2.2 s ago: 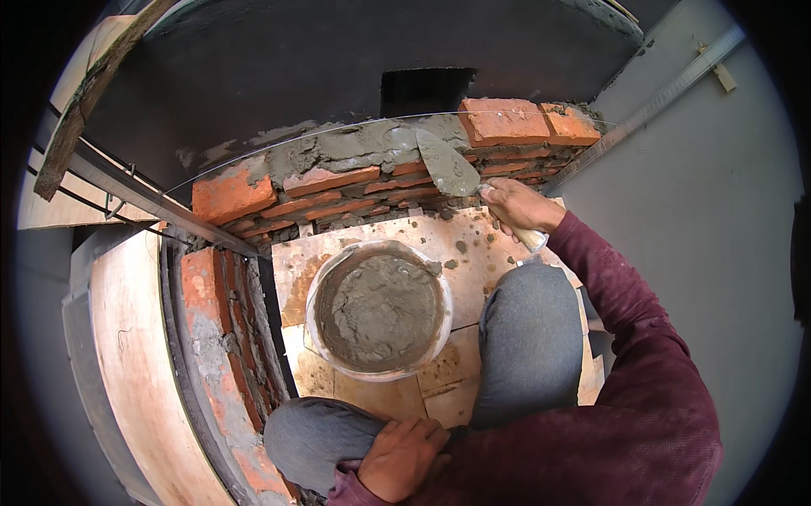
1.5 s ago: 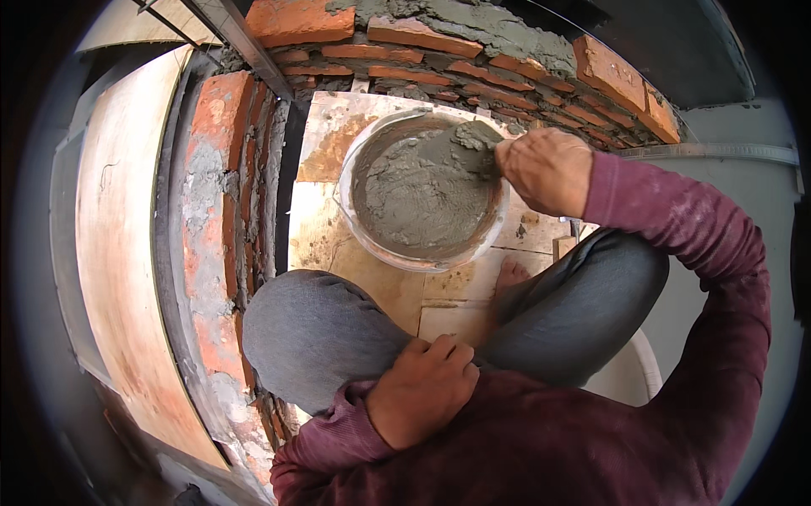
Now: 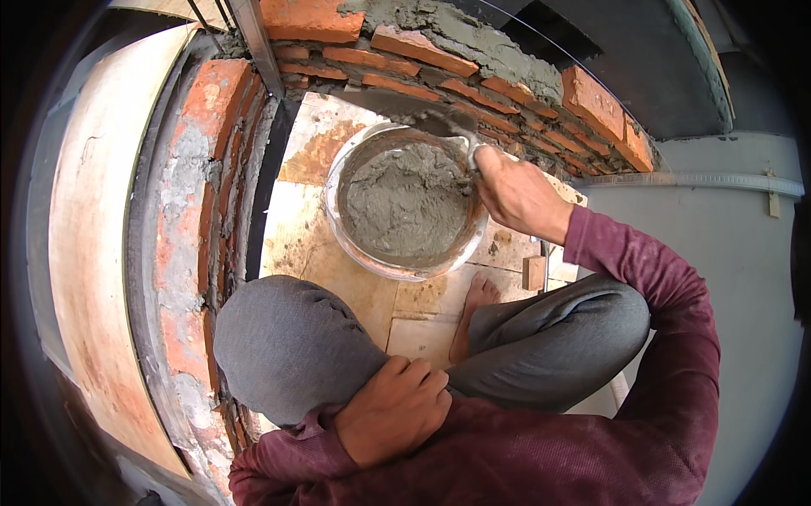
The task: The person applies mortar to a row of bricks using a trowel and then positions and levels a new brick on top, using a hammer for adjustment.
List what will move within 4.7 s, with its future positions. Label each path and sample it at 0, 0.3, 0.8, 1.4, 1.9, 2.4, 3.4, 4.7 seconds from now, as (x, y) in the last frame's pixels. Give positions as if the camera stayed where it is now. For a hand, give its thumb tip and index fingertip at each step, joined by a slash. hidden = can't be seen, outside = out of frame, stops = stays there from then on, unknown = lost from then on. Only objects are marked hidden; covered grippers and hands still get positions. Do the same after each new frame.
mason's trowel with wooden handle: (431, 120) (498, 140) (482, 190) (429, 211) (449, 211) (434, 233) (540, 109) (539, 111)
left hand: (433, 409)/(425, 405) (435, 408)/(429, 404) (434, 408)/(428, 403) (436, 408)/(430, 399) (437, 410)/(433, 402) (437, 402)/(442, 389) (438, 379)/(446, 364) (419, 386)/(435, 365)
right hand: (489, 182)/(491, 168) (571, 182)/(570, 173) (536, 243)/(535, 219) (459, 228)/(473, 236) (478, 237)/(484, 238) (484, 263)/(472, 256) (550, 156)/(557, 155) (556, 138)/(547, 153)

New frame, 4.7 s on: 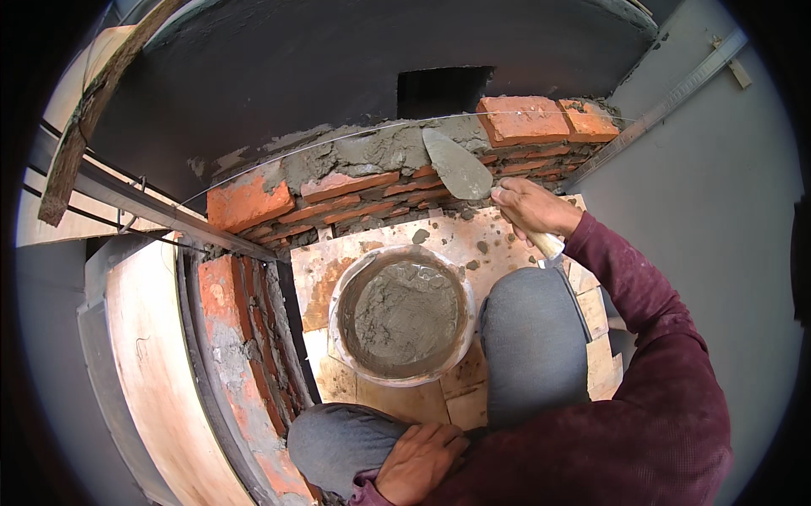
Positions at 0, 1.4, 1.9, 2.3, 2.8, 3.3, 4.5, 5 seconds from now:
mason's trowel with wooden handle: (466, 177) (421, 282) (432, 243) (429, 278) (456, 267) stops
orange clay brick: hidden hidden hidden hidden (641, 454) (608, 470) (606, 440) (506, 267)
left hand: (457, 461)/(467, 441) outside outside (239, 346)/(226, 314) (321, 252)/(302, 257) (320, 242)/(301, 250) (477, 285)/(474, 246) (478, 308)/(499, 201)
right hand: (495, 192)/(498, 207) (474, 256)/(465, 252) (439, 232)/(421, 224) (435, 284)/(434, 267) (616, 450)/(615, 453) (618, 468)/(619, 487) (592, 466)/(613, 445) (530, 292)/(505, 222)

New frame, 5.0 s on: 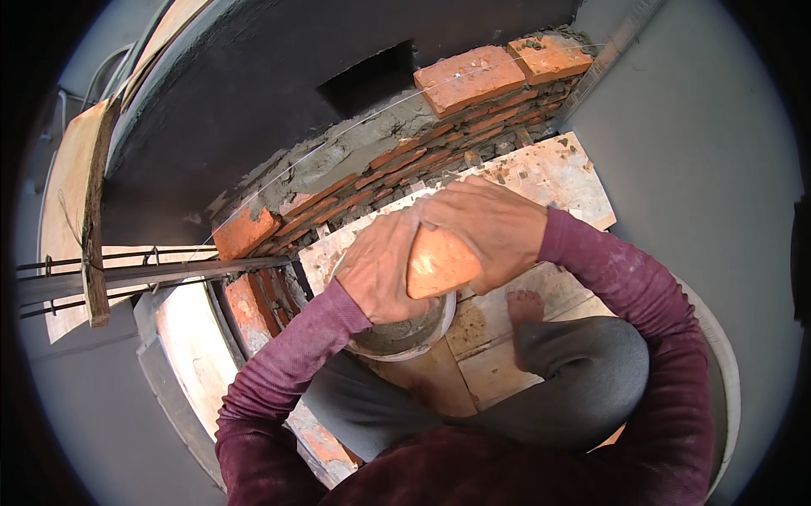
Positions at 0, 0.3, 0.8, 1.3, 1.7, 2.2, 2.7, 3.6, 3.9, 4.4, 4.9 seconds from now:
orange clay brick: (440, 259) (352, 163) (367, 122) (378, 122) (374, 122) (379, 139) (373, 151) (378, 153) stops
hatchet-style hammer with dark handle: (569, 243) (569, 243) (554, 225) (557, 228) (554, 221) (584, 231) (683, 45) (373, 44) (373, 46) (370, 38) (339, 38)
left hand: (424, 299)/(425, 194) (343, 212)/(322, 137) (353, 167)/(354, 105) (366, 164)/(363, 103) (362, 165)/(352, 104) (367, 182)/(353, 123) (381, 176)/(376, 134) (379, 180)/(384, 136) (380, 175)/(383, 131) (376, 191)/(376, 146) (384, 197)/(378, 152)
right hand: (471, 278)/(425, 220) (517, 231)/(511, 200) (563, 268)/(572, 247) (565, 246)/(573, 250) (562, 237)/(568, 237) (592, 247)/(597, 240) (675, 52)/(663, 54) (374, 69)/(370, 58) (373, 73)/(369, 61) (370, 66)/(366, 55) (345, 67)/(340, 54)

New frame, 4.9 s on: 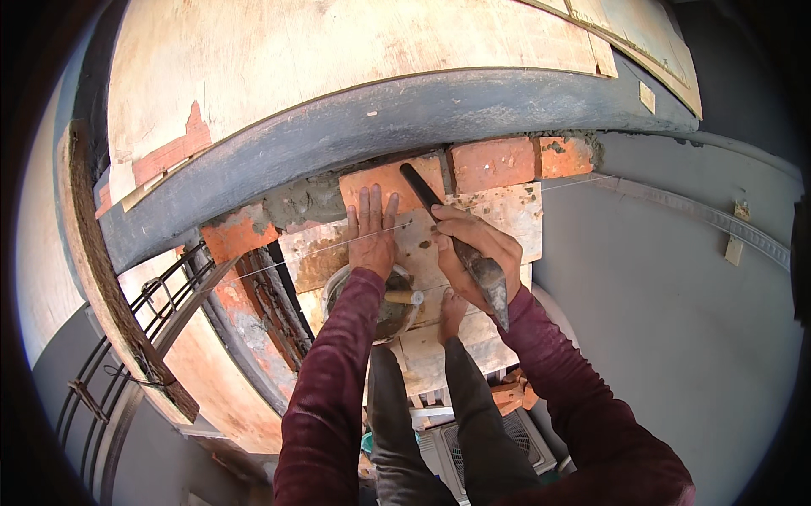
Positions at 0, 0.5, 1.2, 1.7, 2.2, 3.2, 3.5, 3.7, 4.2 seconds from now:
mason's trowel with wooden handle: (397, 296) (397, 296) (397, 296) (397, 296) (397, 296) (397, 296) (378, 286) (400, 304) (505, 204)
hatchet-style hammer with dark handle: (463, 247) (453, 228) (456, 229) (466, 241) (475, 228) (458, 269) (463, 278) stops
left hand: (387, 233)/(393, 194) (389, 242)/(395, 194) (382, 233)/(395, 191) (382, 229)/(396, 192) (381, 232)/(398, 193) (358, 224)/(383, 191) (361, 240)/(373, 198) (362, 234)/(375, 197) (375, 232)/(382, 197)
right hand: (443, 233)/(443, 218) (433, 214)/(433, 204) (430, 216)/(427, 209) (445, 224)/(444, 217) (456, 220)/(453, 211) (463, 265)/(468, 257) (386, 299)/(394, 291) (418, 325)/(409, 314) (563, 289)/(561, 247)

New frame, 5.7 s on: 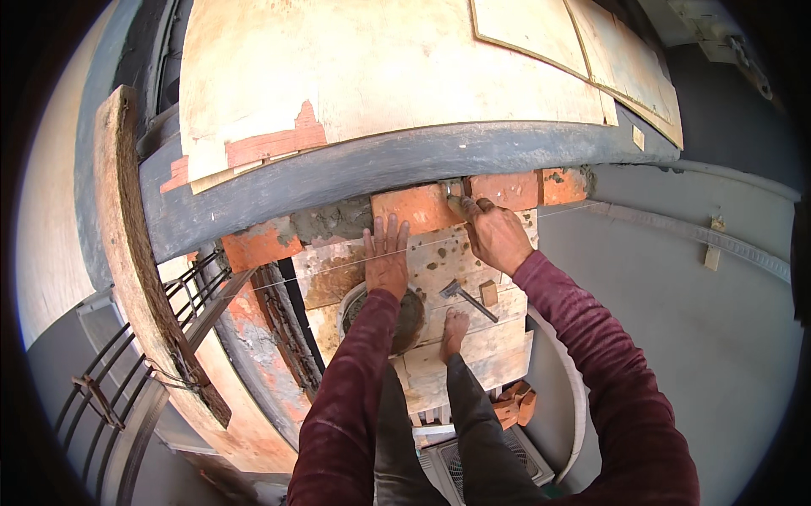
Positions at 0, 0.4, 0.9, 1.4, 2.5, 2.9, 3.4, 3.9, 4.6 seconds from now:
mason's trowel with wooden handle: (455, 199) (450, 198) (488, 187) (413, 216) (393, 325) (381, 339) (405, 335) (396, 330) (405, 332)
left hand: (398, 254)/(404, 222) (397, 257)/(402, 224) (394, 258)/(399, 223) (398, 253)/(405, 219) (411, 393)/(403, 385) (405, 397)/(402, 387) (403, 400)/(399, 390) (443, 428)/(444, 416) (411, 428)/(412, 408)
right hand: (478, 232)/(470, 202) (496, 262)/(482, 222) (517, 241)/(507, 210) (469, 273)/(459, 237) (415, 334)/(414, 322) (408, 346)/(415, 331) (419, 339)/(424, 323) (417, 339)/(412, 326) (451, 331)/(430, 322)

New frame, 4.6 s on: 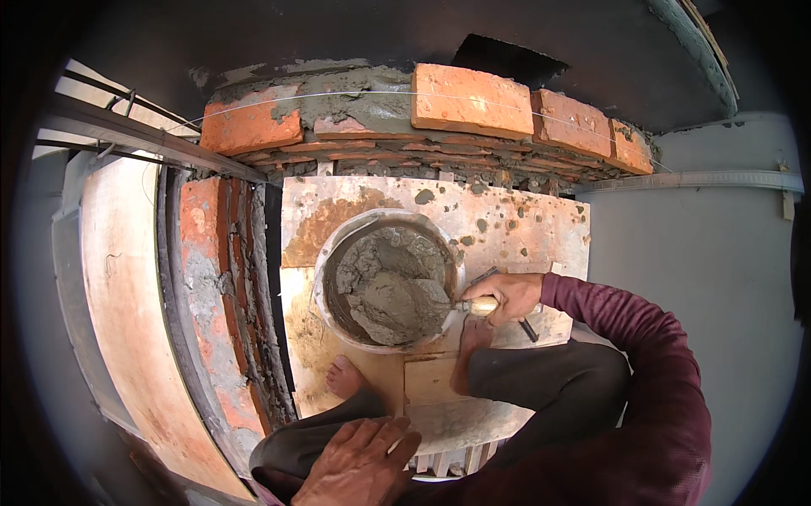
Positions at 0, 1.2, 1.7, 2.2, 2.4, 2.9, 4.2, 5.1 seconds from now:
mason's trowel with wooden handle: (424, 304) (382, 158) (382, 136) (400, 162) (424, 198) (401, 268) (437, 308) (275, 40)
white mortar bucket: (388, 281) (388, 281) (388, 281) (388, 281) (388, 281) (408, 279) (417, 288) (398, 284)
left hand: (409, 474)/(417, 436) (395, 421)/(393, 403) (384, 431)/(386, 414) (250, 321)/(262, 285) (302, 276)/(305, 255) (347, 270)/(353, 245) (363, 295)/(363, 257) (331, 301)/(341, 274)
right hand: (492, 323)/(460, 307) (443, 203)/(461, 177) (425, 193)/(441, 178) (421, 208)/(438, 198) (485, 259)/(488, 228) (445, 297)/(434, 273) (453, 339)/(455, 323) (355, 52)/(368, 43)

